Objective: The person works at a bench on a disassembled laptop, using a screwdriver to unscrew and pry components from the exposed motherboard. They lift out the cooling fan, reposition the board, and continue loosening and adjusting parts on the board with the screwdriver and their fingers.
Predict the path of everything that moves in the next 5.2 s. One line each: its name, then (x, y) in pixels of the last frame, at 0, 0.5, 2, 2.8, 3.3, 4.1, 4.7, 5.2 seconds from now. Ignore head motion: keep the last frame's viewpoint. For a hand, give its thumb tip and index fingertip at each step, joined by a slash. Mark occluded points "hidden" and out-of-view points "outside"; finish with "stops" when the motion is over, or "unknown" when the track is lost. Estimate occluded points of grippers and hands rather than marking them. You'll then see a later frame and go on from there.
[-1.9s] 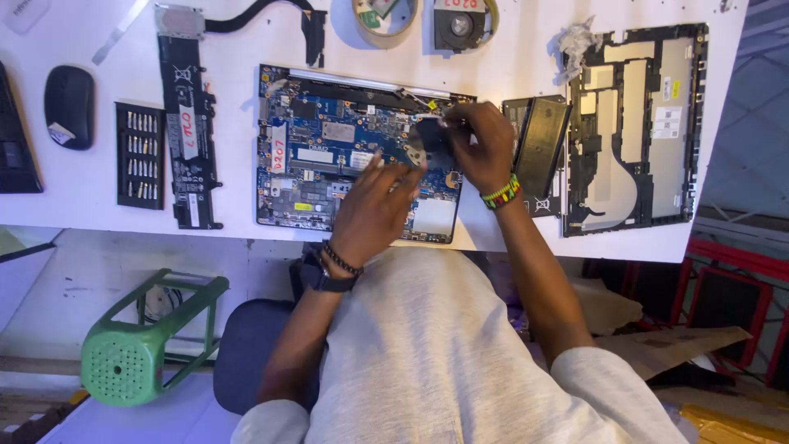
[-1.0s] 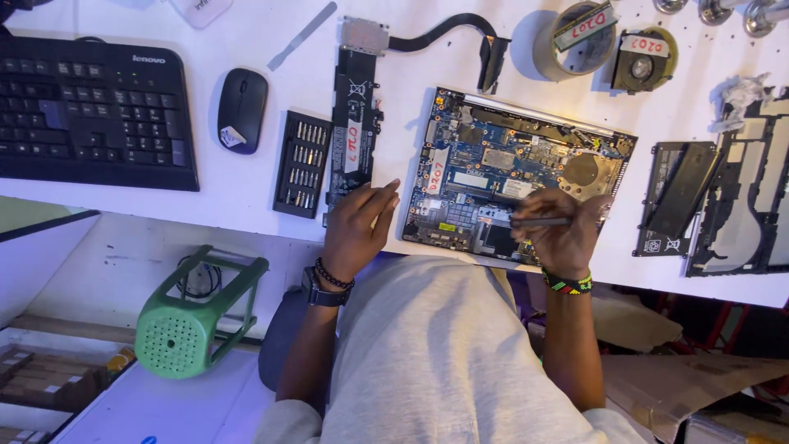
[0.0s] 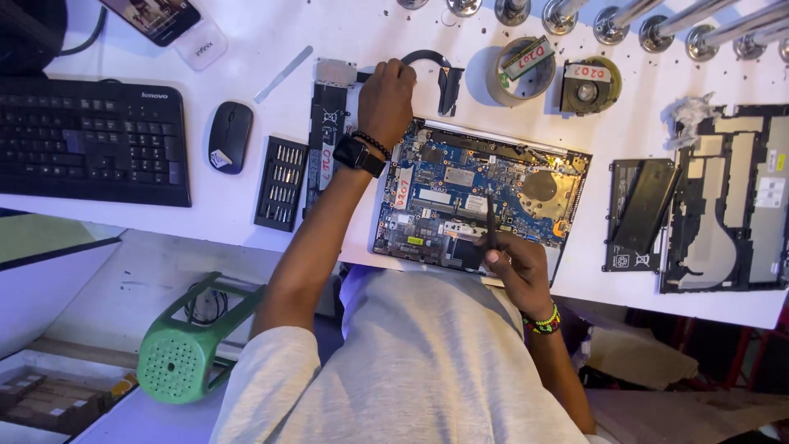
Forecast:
black precision screwdriver: (491, 227) (492, 231) (513, 222) (513, 226) (516, 233) (522, 219) (589, 212) (634, 207)
left hand: (403, 83)/(409, 78) (429, 182)/(436, 177) (453, 234)/(456, 226) (446, 221)/(452, 212) (446, 220)/(452, 214) (457, 226)/(467, 217) (468, 223)/(471, 199) (506, 224)/(512, 211)
right hand: (490, 252)/(478, 245) (497, 237)/(507, 227) (523, 222)/(527, 216) (516, 227)/(525, 222) (516, 233)/(530, 230) (527, 218)/(531, 212) (597, 213)/(599, 207) (643, 205)/(644, 204)

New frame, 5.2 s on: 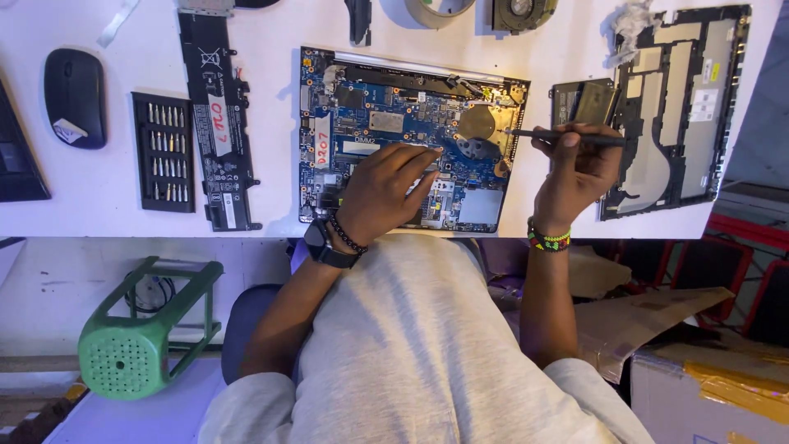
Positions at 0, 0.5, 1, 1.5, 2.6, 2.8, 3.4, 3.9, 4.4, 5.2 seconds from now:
black precision screwdriver: (570, 137) (536, 112) (552, 121) (565, 126) (563, 126) (570, 127) stops
left hand: (437, 173)/(442, 157) (456, 152)/(460, 137) (457, 117)/(462, 113) (461, 104)/(472, 103) (471, 92)/(467, 92) (434, 98)/(451, 103) (438, 101)/(455, 104) (461, 99)/(466, 100) (461, 105)/(466, 100) (464, 122)/(465, 116)
right hand: (578, 134)/(580, 132) (528, 102)/(538, 105) (555, 111)/(562, 115) (570, 118)/(572, 120) (573, 118)/(575, 119) (571, 123)/(578, 121) (576, 122)/(578, 122) stops

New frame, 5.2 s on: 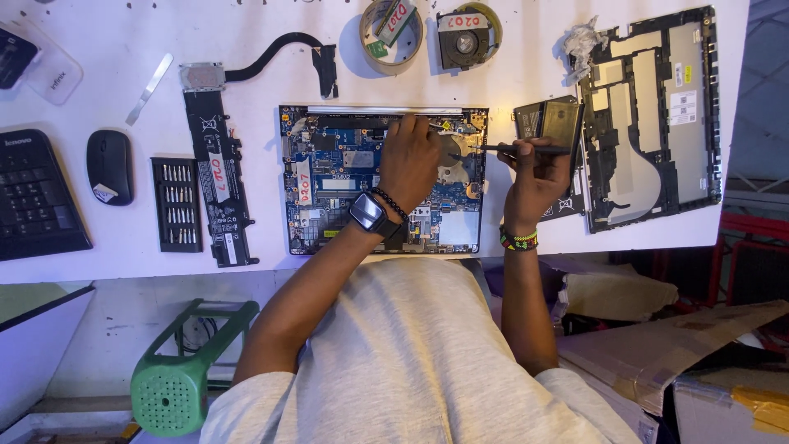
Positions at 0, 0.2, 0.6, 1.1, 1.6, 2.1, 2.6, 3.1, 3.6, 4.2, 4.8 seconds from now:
black precision screwdriver: (526, 149) (525, 151) (519, 151) (519, 145) (518, 145) (518, 151) (520, 159) (491, 142) (462, 139) (453, 132) (453, 131)
left hand: (431, 152)/(430, 146) (433, 140)/(428, 135) (428, 145)/(428, 133) (433, 141)/(436, 132) (437, 133)/(436, 126) (440, 134)/(439, 132) (455, 122)/(452, 118) (446, 119)/(447, 116) stops
right hand: (530, 143)/(534, 143) (530, 144)/(533, 145) (521, 144)/(525, 144) (523, 140)/(528, 138) (518, 137)/(524, 138) (518, 142)/(524, 143) (523, 152)/(527, 152) (489, 137)/(497, 135) (455, 134)/(464, 133) (444, 129)/(448, 130) (442, 128)/(448, 126)

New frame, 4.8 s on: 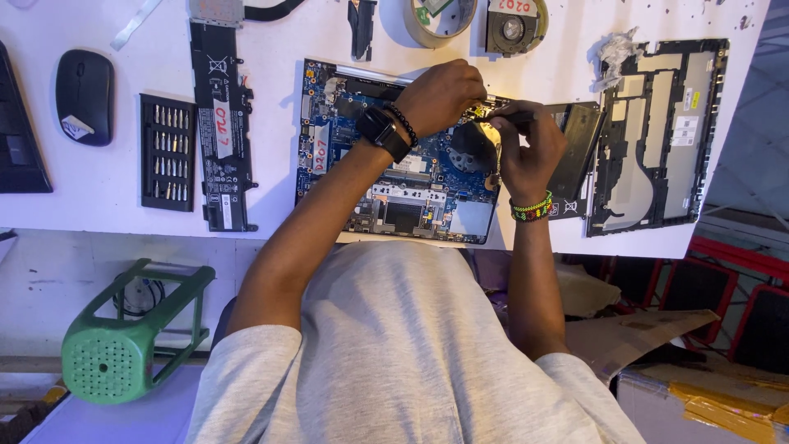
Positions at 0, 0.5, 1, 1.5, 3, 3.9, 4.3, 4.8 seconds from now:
black precision screwdriver: (508, 117) (525, 125) (511, 128) (508, 130) (509, 118) (513, 108) (513, 107) (504, 107)
left hand: (479, 100)/(481, 101) (465, 140)/(467, 121) (446, 131)/(451, 118) (441, 135)/(445, 118) (444, 150)/(454, 143) (442, 144)/(451, 136) (441, 145)/(450, 136) (450, 136)/(460, 126)
right hand: (497, 112)/(503, 112) (519, 120)/(528, 120) (516, 123)/(523, 122) (512, 125)/(519, 122) (501, 111)/(507, 112) (499, 101)/(505, 103) (499, 101)/(504, 103) (487, 100)/(495, 103)

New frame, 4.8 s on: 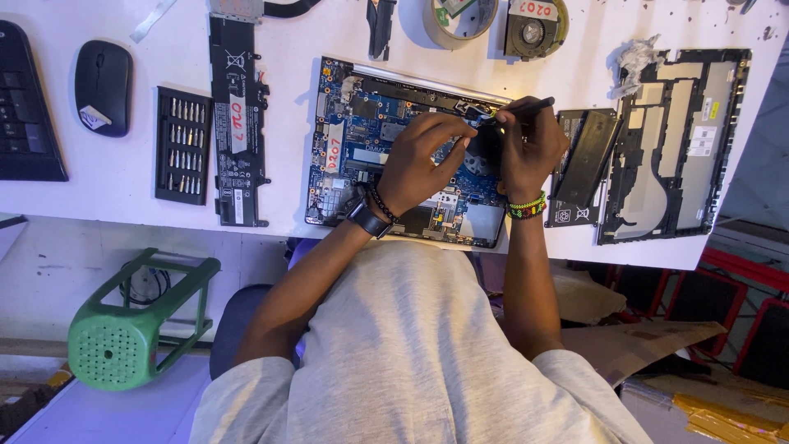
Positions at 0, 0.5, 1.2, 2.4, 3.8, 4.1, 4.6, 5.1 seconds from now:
black precision screwdriver: (520, 112) (518, 116) (518, 102) (520, 108) (511, 107) (519, 116) (517, 108) (551, 163)
left hand: (465, 140)/(476, 130) (546, 126)/(538, 101) (533, 108)/(540, 96) (501, 115)/(540, 98) (512, 109)/(521, 107) (505, 121)/(541, 124) (501, 114)/(536, 108) (478, 135)/(479, 121)
right hand: (503, 105)/(512, 108) (514, 107)/(511, 100) (515, 105)/(513, 94) (502, 112)/(509, 112) (493, 116)/(509, 127) (504, 125)/(506, 142) (499, 120)/(500, 119) (555, 174)/(567, 163)

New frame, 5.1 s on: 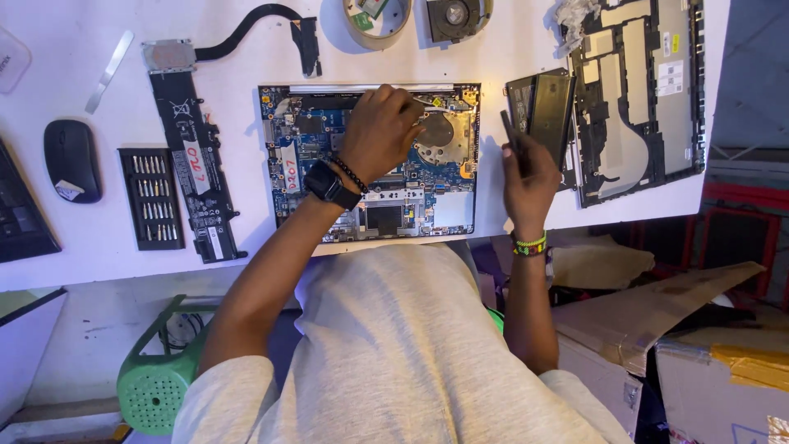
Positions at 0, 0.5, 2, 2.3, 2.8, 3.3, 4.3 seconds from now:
black precision screwdriver: (512, 138) (497, 102) hidden (502, 111) stops
right hand: (506, 150)/(515, 136) (487, 128)/(498, 109) (438, 113)/(440, 106) (444, 114)/(446, 104) (449, 113)/(446, 107) (445, 112)/(443, 109) (439, 107)/(437, 103)

